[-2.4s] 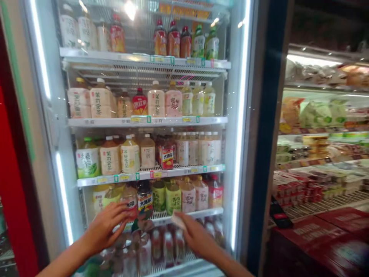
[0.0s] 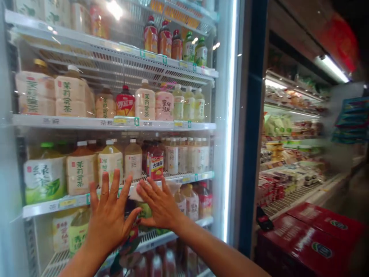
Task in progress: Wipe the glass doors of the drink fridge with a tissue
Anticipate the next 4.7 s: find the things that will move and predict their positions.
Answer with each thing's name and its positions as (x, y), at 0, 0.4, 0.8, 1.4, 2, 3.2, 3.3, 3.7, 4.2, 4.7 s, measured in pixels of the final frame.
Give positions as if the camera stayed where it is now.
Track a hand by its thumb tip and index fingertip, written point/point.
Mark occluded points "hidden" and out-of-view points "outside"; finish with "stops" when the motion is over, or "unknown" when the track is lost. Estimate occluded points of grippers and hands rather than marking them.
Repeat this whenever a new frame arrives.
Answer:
white tissue: (151, 192) (173, 194) (190, 194) (142, 208) (134, 224) (143, 206) (171, 166) (154, 164) (116, 125) (85, 155)
left hand: (141, 206)/(131, 176) (160, 214)/(157, 190) (153, 209)/(153, 190) (110, 244)/(111, 225) (100, 252)/(101, 235) unknown
right hand: (137, 214)/(140, 180) (157, 206)/(169, 176) (174, 203)/(190, 182) (123, 233)/(131, 209) (111, 246)/(115, 218) (130, 235)/(136, 196) (149, 200)/(159, 171) (144, 193)/(145, 163) (101, 171)/(103, 133) (88, 185)/(75, 147)

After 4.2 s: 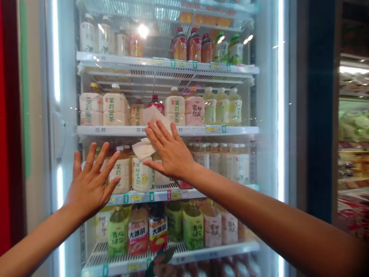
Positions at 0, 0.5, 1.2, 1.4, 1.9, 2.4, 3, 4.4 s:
white tissue: (154, 132) (128, 159) (229, 139) (229, 155) (255, 166) (265, 186) (234, 231) (135, 235)
left hand: (120, 179)/(118, 154) (112, 174)/(107, 148) (182, 176)/(185, 150) (194, 180)/(198, 155) (212, 208)/(218, 182) unknown
right hand: (141, 175)/(142, 139) (130, 187)/(121, 152) (201, 161)/(224, 134) (209, 175)/(222, 147) (229, 185)/(254, 165) (242, 203)/(268, 186) (213, 239)/(234, 218) (124, 259)/(123, 236)

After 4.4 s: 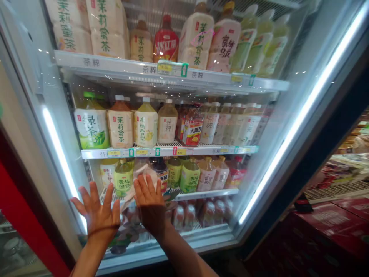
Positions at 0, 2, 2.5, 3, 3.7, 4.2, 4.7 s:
white tissue: (142, 182) (255, 195) (231, 195) (204, 194) (185, 173) (171, 201) (171, 162)
left hand: (115, 200)/(110, 186) (180, 211)/(186, 200) (181, 212)/(185, 200) (183, 212)/(186, 202) (164, 206)/(164, 195) (163, 208)/(164, 195) (146, 179)/(141, 164)
right hand: (134, 198)/(132, 182) (230, 186)/(241, 181) unknown

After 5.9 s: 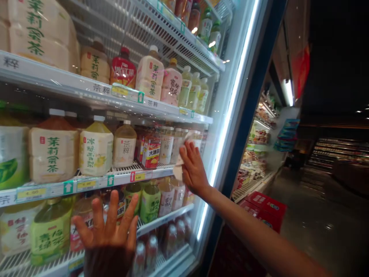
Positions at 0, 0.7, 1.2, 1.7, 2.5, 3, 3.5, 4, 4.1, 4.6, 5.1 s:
white tissue: (185, 154) (194, 161) (211, 137) (162, 114) (7, 115) outside outside (157, 157) (143, 189) (168, 198) (168, 164)
left hand: (137, 215)/(135, 198) (159, 213)/(162, 193) unknown
right hand: (181, 170)/(179, 154) (193, 176)/(194, 164) (201, 153)/(208, 136) (161, 136)/(157, 111) (50, 143)/outside outside outside (146, 186)/(142, 166) (149, 197)/(147, 179) (171, 201)/(167, 189) (165, 186)/(170, 166)

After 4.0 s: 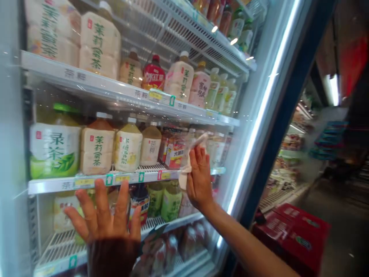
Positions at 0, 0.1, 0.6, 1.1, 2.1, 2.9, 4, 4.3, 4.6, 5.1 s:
white tissue: (193, 158) (178, 188) (198, 199) (199, 165) (184, 155) (202, 146) (156, 195) (135, 198) (118, 229) (108, 183)
left hand: (134, 205)/(125, 186) (147, 206)/(147, 186) (172, 214)/(185, 194) (174, 213)/(188, 190) (194, 194)/(213, 168) (195, 158)/(216, 141) (164, 221)/(178, 198) (149, 227)/(163, 205) (132, 231)/(142, 210) (134, 213)/(141, 190)
right hand: (180, 185)/(181, 165) (181, 196)/(183, 178) (199, 202)/(199, 189) (196, 186)/(203, 167) (183, 180)/(203, 152) (212, 160)/(240, 139) (201, 188)/(216, 173) (201, 188)/(215, 173) stops

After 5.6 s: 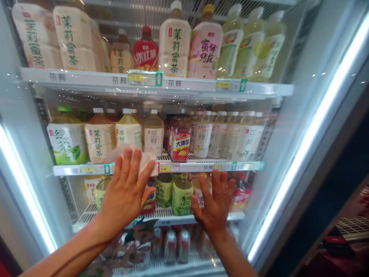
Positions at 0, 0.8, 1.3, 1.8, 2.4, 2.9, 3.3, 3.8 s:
white tissue: (131, 163) (192, 176) (198, 210) (183, 203) (154, 182) (143, 180) (156, 178) (165, 211)
left hand: (153, 196)/(154, 172) (185, 210)/(207, 194) (186, 222)/(206, 216) (172, 223)/(197, 216) (164, 208)/(178, 193) (159, 204)/(170, 185) (167, 211)/(179, 191) (166, 226)/(180, 209)
right hand: (193, 193)/(202, 179) (211, 206)/(214, 193) (237, 195)/(259, 184) (217, 196)/(233, 183) (201, 199)/(203, 184) stops

